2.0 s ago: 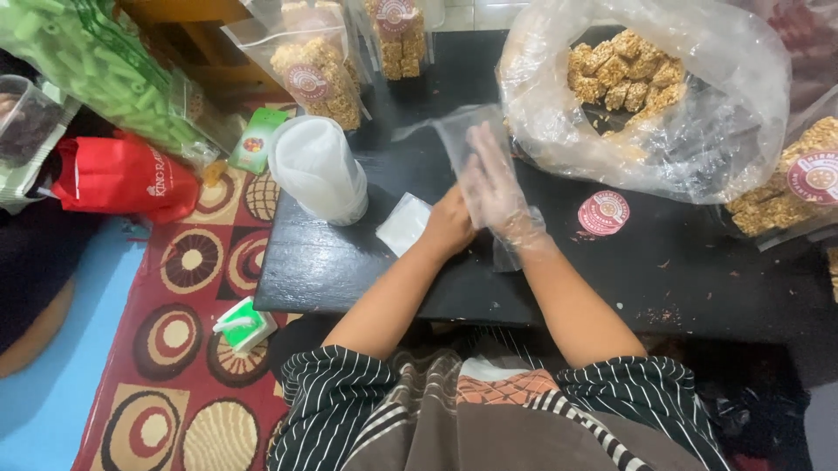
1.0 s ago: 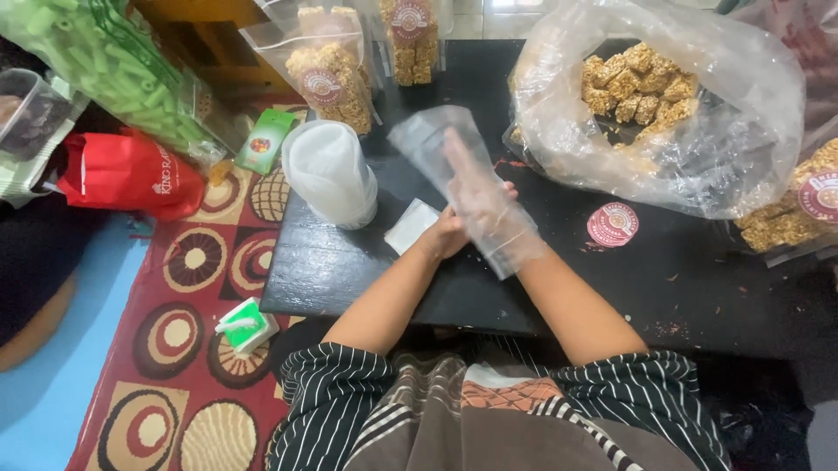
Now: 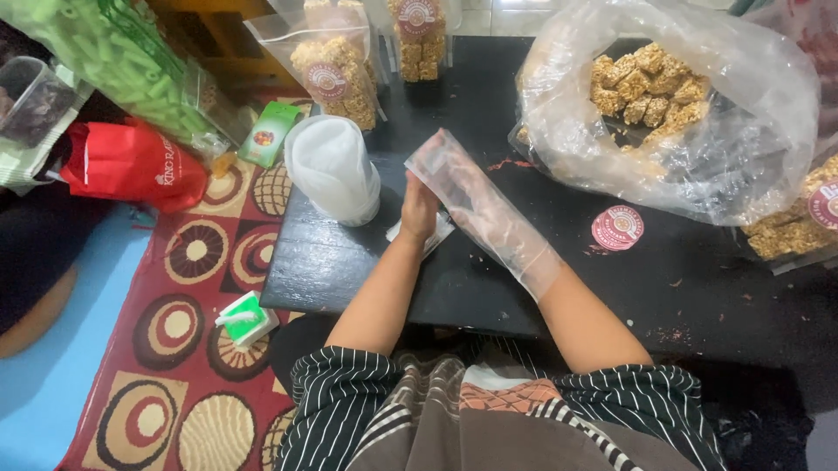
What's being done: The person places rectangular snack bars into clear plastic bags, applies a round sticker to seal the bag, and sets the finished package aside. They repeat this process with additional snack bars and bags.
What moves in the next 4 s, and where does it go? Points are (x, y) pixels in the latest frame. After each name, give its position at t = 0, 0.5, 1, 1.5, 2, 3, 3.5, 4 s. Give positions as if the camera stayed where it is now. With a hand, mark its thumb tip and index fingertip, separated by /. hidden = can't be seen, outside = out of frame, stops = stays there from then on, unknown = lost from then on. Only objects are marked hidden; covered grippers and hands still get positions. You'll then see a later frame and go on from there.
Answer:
clear plastic zip pouch: (482, 212) (483, 211) (469, 217) (473, 219) stops
left hand: (417, 180)/(436, 153) (414, 167)/(423, 162) (408, 163)/(415, 164) (408, 171)/(418, 174) (386, 185)/(410, 137) (416, 196)/(430, 141) (422, 199)/(428, 141) (429, 197)/(425, 139)
right hand: (431, 213)/(440, 143) (445, 226)/(457, 146) (443, 219)/(446, 160) (445, 219)/(461, 150) (426, 216)/(436, 146) (429, 235)/(432, 156) (471, 243)/(456, 163) (504, 237)/(474, 164)

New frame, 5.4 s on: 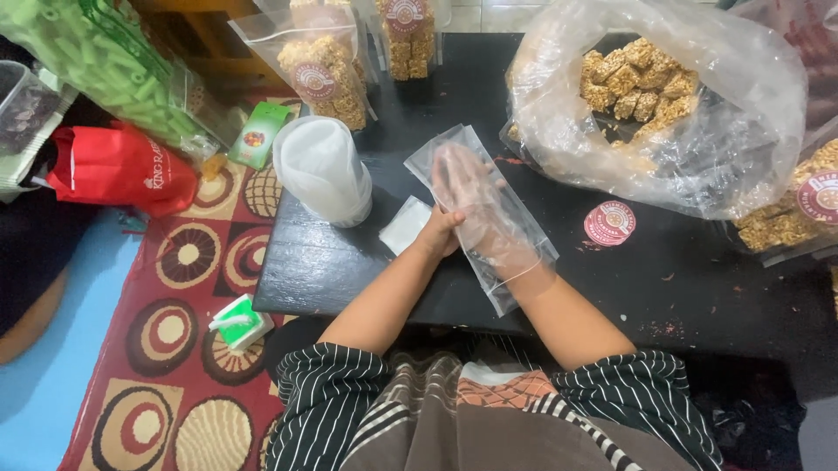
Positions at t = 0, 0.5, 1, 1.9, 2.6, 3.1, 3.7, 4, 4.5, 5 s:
clear plastic zip pouch: (481, 217) (482, 221) (485, 222) (446, 170) (459, 143) (448, 147) (440, 147) (442, 153) stops
left hand: (468, 222)/(472, 178) (471, 209)/(485, 171) (472, 228)/(481, 175) (446, 188)/(393, 123) (451, 154)/(408, 106) (439, 168)/(398, 116) (434, 162)/(387, 119) (434, 161)/(393, 120) (431, 167)/(388, 121) (425, 167)/(395, 121)
right hand: (507, 216)/(488, 168) (508, 216)/(502, 172) (514, 229)/(510, 178) (472, 196)/(465, 148) (507, 232)/(492, 195) (497, 221)/(481, 190) (511, 210)/(499, 196) (616, 117)/(597, 103) (624, 88)/(623, 70) (609, 130)/(614, 92)

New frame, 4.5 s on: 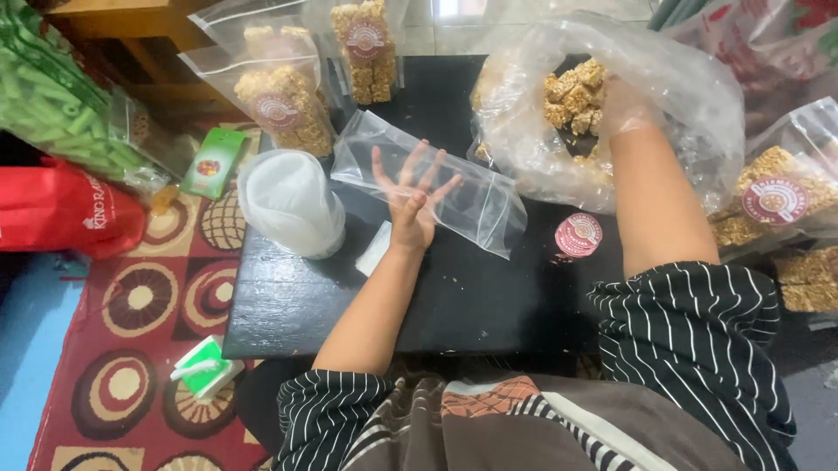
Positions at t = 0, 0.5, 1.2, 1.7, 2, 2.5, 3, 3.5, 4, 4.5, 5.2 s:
clear plastic zip pouch: (429, 183) (430, 182) (437, 185) (467, 207) (472, 197) (470, 203) (474, 203) (473, 197) (460, 185) (460, 178) (455, 180)
golden rectangular snack bar: hidden (588, 121) (537, 220) (454, 208) (444, 182) (420, 175) (421, 168) (421, 163) (411, 170) (403, 170) (398, 173)
left hand: (425, 193)/(373, 148) (419, 193)/(380, 147) (422, 195)/(397, 149) (447, 218)/(399, 151) (393, 192)/(370, 144) (396, 170)/(399, 141) (408, 163)/(433, 150) (409, 165)/(418, 148) (383, 162)/(398, 148) (377, 165)/(372, 155) (368, 167)/(367, 161)
right hand: (596, 107)/(594, 90) (586, 146)/(587, 111) (526, 241)/(539, 203) (457, 236)/(456, 191) (439, 207)/(448, 165) (425, 191)/(423, 175) (434, 188)/(422, 176) (432, 196)/(423, 187) (482, 223)/(445, 217) (617, 140)/(596, 129) (601, 120)/(602, 101)

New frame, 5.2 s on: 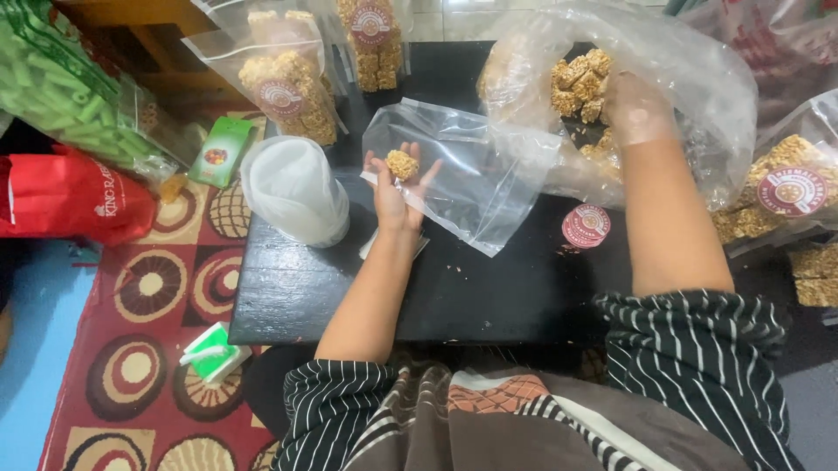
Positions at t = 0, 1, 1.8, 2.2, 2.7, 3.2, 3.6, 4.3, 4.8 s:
clear plastic zip pouch: (458, 171) (452, 168) (467, 181) (479, 180) (484, 187) (484, 189) (478, 188) (477, 184) (457, 189)
golden rectangular snack bar: (401, 165) (400, 163) (425, 165) (427, 164) (433, 164) (429, 161) (419, 160) (418, 165) (405, 169)
golden rectangular snack bar: hidden (536, 195) (462, 177) (461, 153) (448, 146) (446, 146) (438, 143) (436, 151) (423, 152)
left hand: (370, 158)/(370, 153) (371, 158)/(363, 150) (419, 158)/(395, 156) (426, 157)/(402, 156) (436, 159)/(398, 149) (434, 162)/(420, 152) (425, 159)/(413, 153) (378, 162)/(384, 154) (358, 178)/(381, 153)
right hand: (611, 110)/(612, 90) (523, 200)/(532, 184) (457, 205)/(451, 183) (458, 168)/(456, 163) (461, 178)/(447, 150) (464, 194)/(437, 175) (460, 198)/(434, 174) (508, 233)/(468, 212) (441, 228)/(418, 193)

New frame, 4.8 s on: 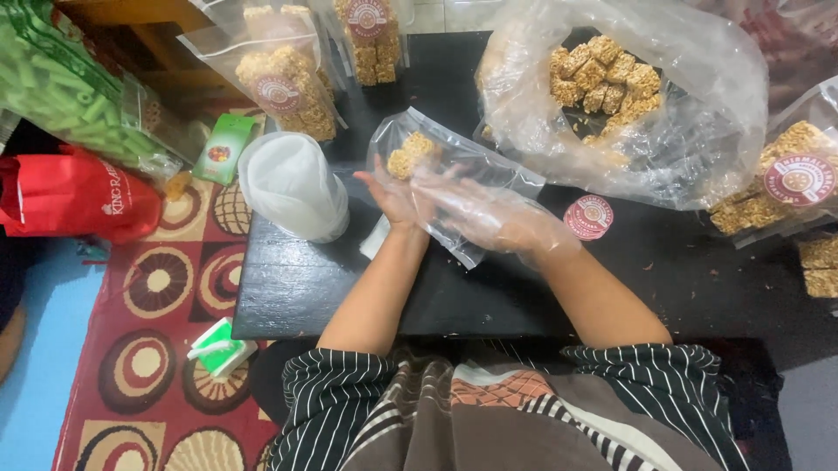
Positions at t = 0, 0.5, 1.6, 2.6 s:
golden rectangular snack bar: (420, 147) (427, 151) (425, 163) (423, 168)
right hand: (438, 223)/(414, 188) (464, 223)/(436, 187) (499, 225)/(469, 184) (647, 107)/(643, 83)

